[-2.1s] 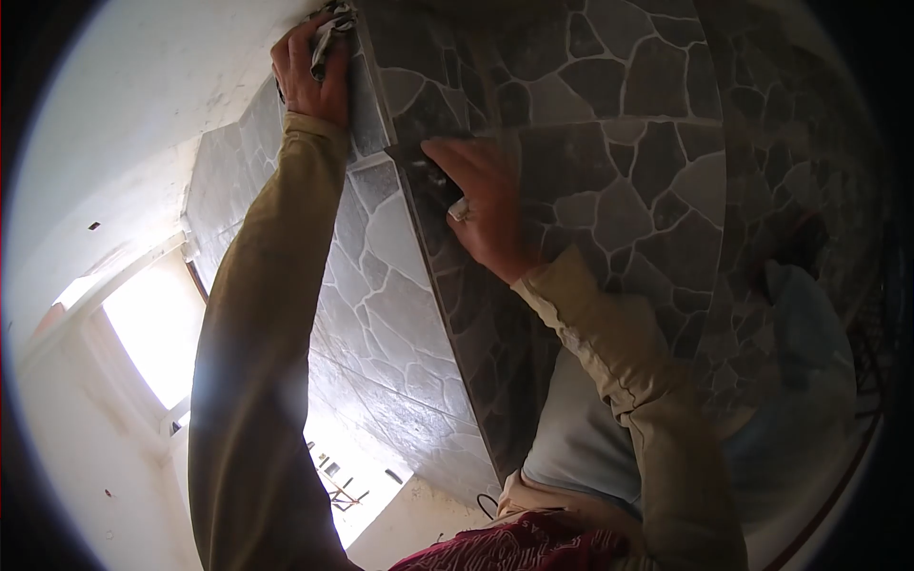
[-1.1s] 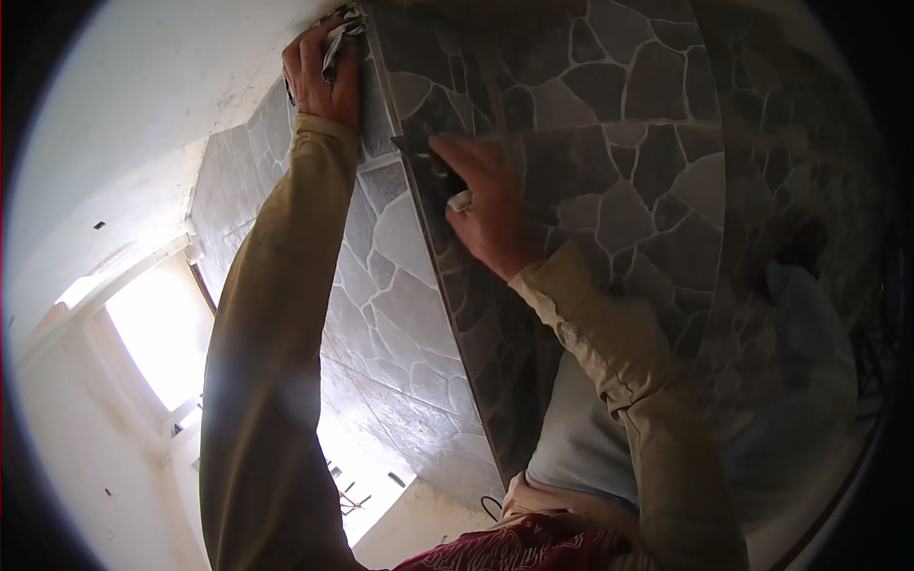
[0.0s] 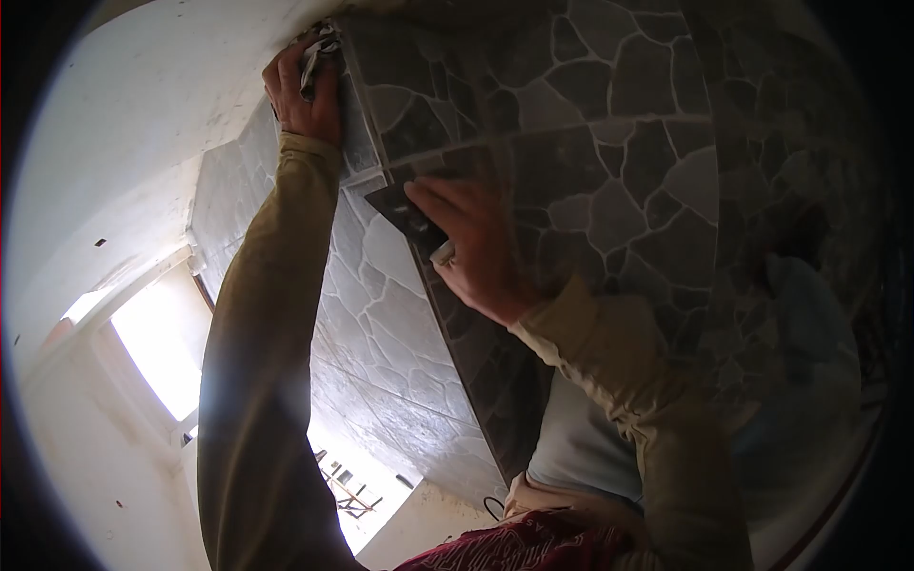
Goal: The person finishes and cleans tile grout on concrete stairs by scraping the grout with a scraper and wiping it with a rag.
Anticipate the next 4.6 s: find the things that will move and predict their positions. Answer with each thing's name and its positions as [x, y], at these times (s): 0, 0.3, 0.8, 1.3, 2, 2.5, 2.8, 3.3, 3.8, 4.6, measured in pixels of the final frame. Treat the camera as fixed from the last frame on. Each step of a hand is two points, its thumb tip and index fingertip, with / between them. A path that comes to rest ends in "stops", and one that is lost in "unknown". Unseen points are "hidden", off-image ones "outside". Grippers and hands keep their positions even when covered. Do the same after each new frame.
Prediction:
black scraper with white grip: [411, 220] [449, 209] [462, 205] [475, 189] [478, 180] [491, 152] [495, 167] [503, 174] [457, 122] [468, 98]
right hand: [433, 230]/[417, 179] [461, 227]/[451, 174] [477, 213]/[471, 164] [480, 204]/[477, 159] [485, 197]/[479, 153] [480, 196]/[480, 184] [500, 195]/[505, 191] [497, 183]/[508, 168] [469, 119]/[454, 87] [471, 119]/[461, 85]

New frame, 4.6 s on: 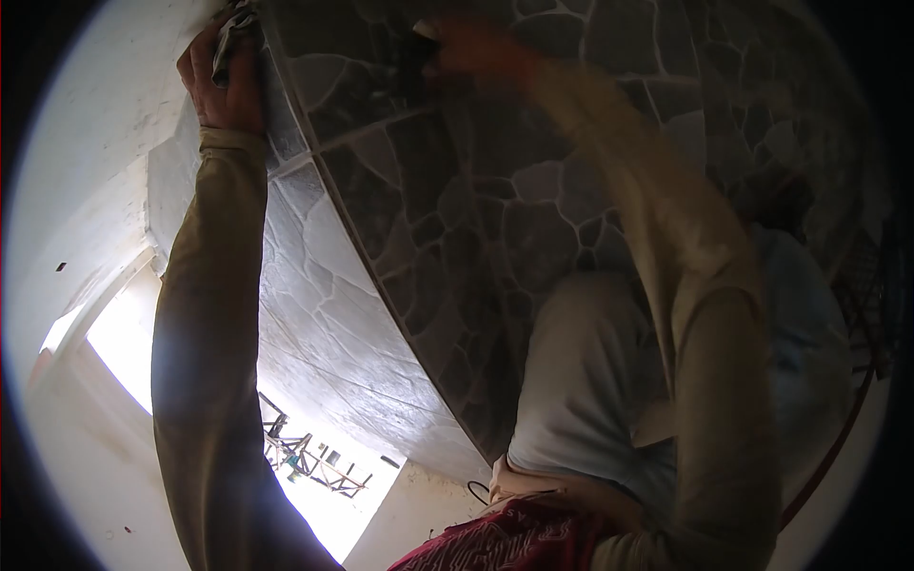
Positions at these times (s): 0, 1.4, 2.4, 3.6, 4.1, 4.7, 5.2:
black scraper with white grip: [416, 60] [413, 92] [461, 148] [463, 144] [439, 91] [446, 114] [454, 117]
right hand: [420, 83]/[407, 47] [420, 100]/[402, 67] [445, 140]/[458, 135] [449, 142]/[457, 135] [429, 102]/[443, 94] [435, 116]/[449, 111] [443, 111]/[459, 102]

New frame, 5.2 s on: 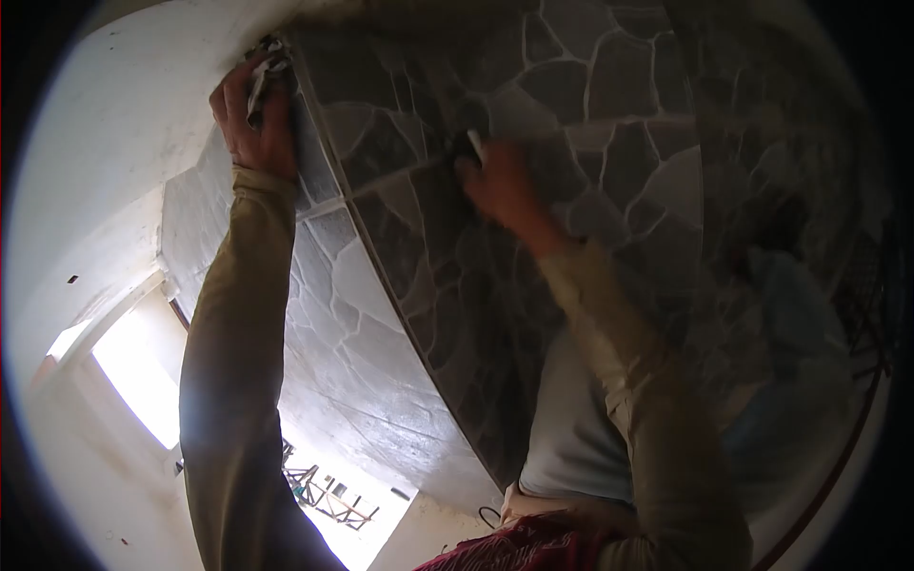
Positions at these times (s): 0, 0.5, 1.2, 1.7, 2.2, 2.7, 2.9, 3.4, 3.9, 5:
black scraper with white grip: [470, 163] [464, 159] [433, 86] [427, 96] [428, 71] [363, 52] [358, 61] [480, 29] [448, 69] [441, 83]
black and white striped rag: [261, 77] [262, 76] [260, 78] [254, 86] [236, 98] [238, 90] [239, 89] [235, 94] [230, 99] [230, 105]
left hand: [279, 82]/[265, 56] [279, 82]/[264, 54] [278, 88]/[264, 59] [274, 84]/[253, 58] [271, 91]/[247, 64] [259, 89]/[242, 65] [258, 85]/[243, 62] [255, 85]/[239, 64] stops
right hand: [459, 158]/[474, 148] [461, 162]/[470, 151] [414, 91]/[434, 82] [422, 107]/[426, 92] [422, 67]/[439, 65] [359, 71]/[345, 51] [368, 75]/[347, 50] [456, 46]/[460, 37] [424, 73]/[443, 71] [436, 78]/[458, 74]

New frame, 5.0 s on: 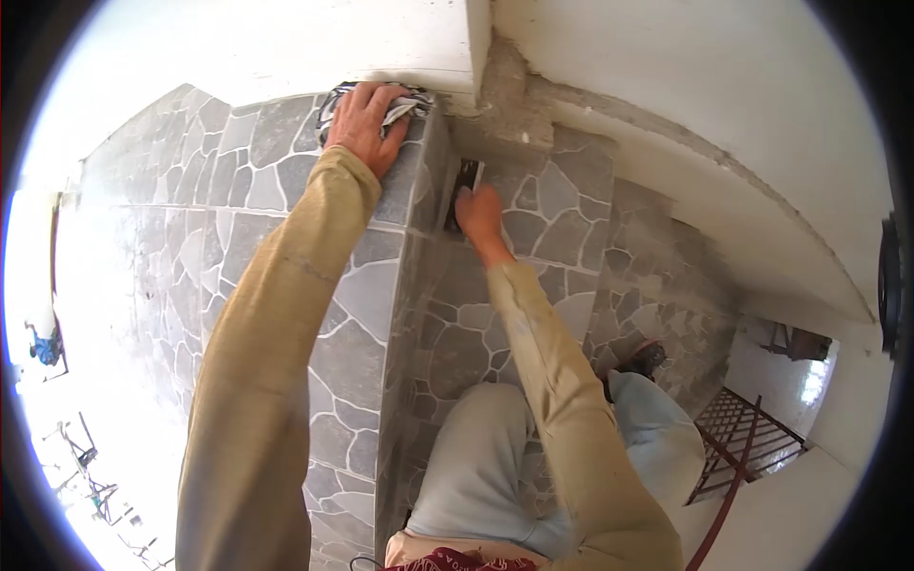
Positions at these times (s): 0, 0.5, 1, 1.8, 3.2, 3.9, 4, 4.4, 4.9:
black scraper with white grip: [463, 191] [466, 177] [481, 187] [457, 224] [469, 191] [476, 226] [478, 227] [467, 211] [469, 186]
black and white striped rag: [374, 106] [373, 107] [375, 108] [374, 111] [384, 109] [382, 118] [382, 125] [386, 121] [372, 114]
right hand: [465, 188]/[474, 192] [465, 173]/[473, 181] [488, 179]/[493, 191] [463, 223]/[477, 217] [470, 185]/[478, 186] [470, 217]/[482, 212] [469, 217]/[481, 212] [463, 202]/[479, 199] [469, 178]/[487, 178]

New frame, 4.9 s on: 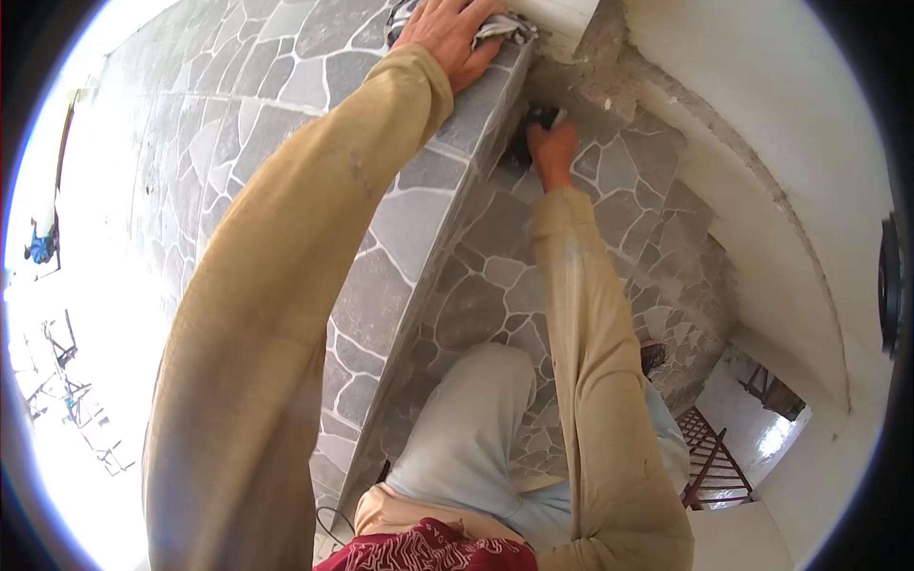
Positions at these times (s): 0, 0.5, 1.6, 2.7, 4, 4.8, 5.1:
black scraper with white grip: [531, 134] [530, 132] [516, 130] [681, 275] [639, 288] [602, 212] [519, 145]
black and white striped rag: [464, 24] [464, 21] [470, 22] [469, 19] [432, 0] [348, 50] [348, 53]
left hand: [496, 35]/[500, 8] [497, 37]/[499, 8] [496, 35]/[506, 9] [497, 35]/[510, 10] [441, 15]/outside stops
right hand: [534, 125]/[551, 132] [531, 125]/[542, 127] [517, 114]/[521, 120] [668, 276]/[671, 279] [634, 287]/[629, 277] [603, 220]/[614, 209] [521, 148]/[534, 154]

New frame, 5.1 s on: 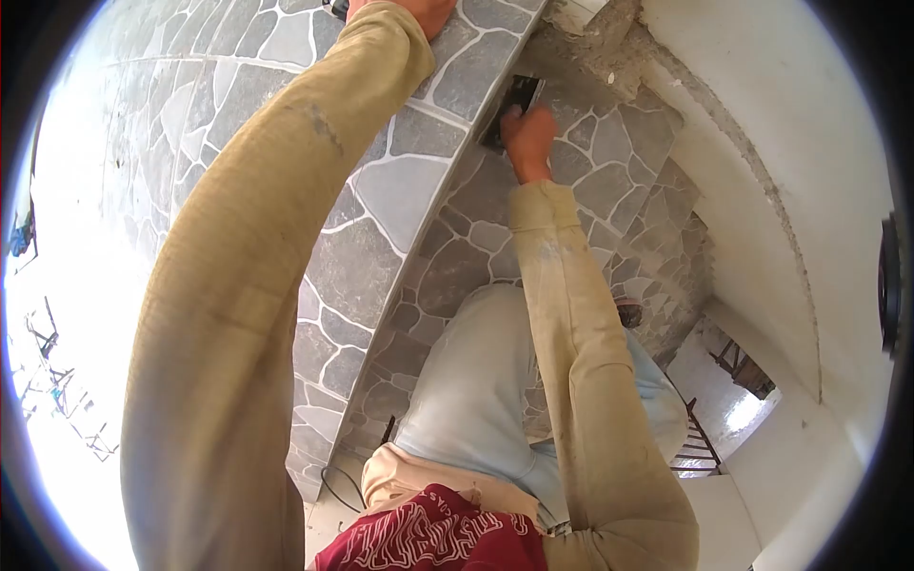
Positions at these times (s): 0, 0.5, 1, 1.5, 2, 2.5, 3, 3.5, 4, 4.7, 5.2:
black scraper with white grip: [514, 110] [532, 114] [534, 129] [541, 95] [533, 102] [528, 200] [579, 201] [647, 230] [531, 168] [488, 148] [508, 117]
black and white striped rag: [340, 7] outside outside outside outside outside outside outside outside outside outside
right hand: [516, 113]/[529, 120] [531, 128]/[538, 122] [535, 131]/[536, 120] [531, 104]/[532, 83] [538, 125]/[534, 117] [532, 221]/[532, 198] [569, 222]/[573, 207] [630, 244]/[640, 232] [536, 200]/[541, 185] [488, 159]/[497, 165] [502, 119]/[511, 127]

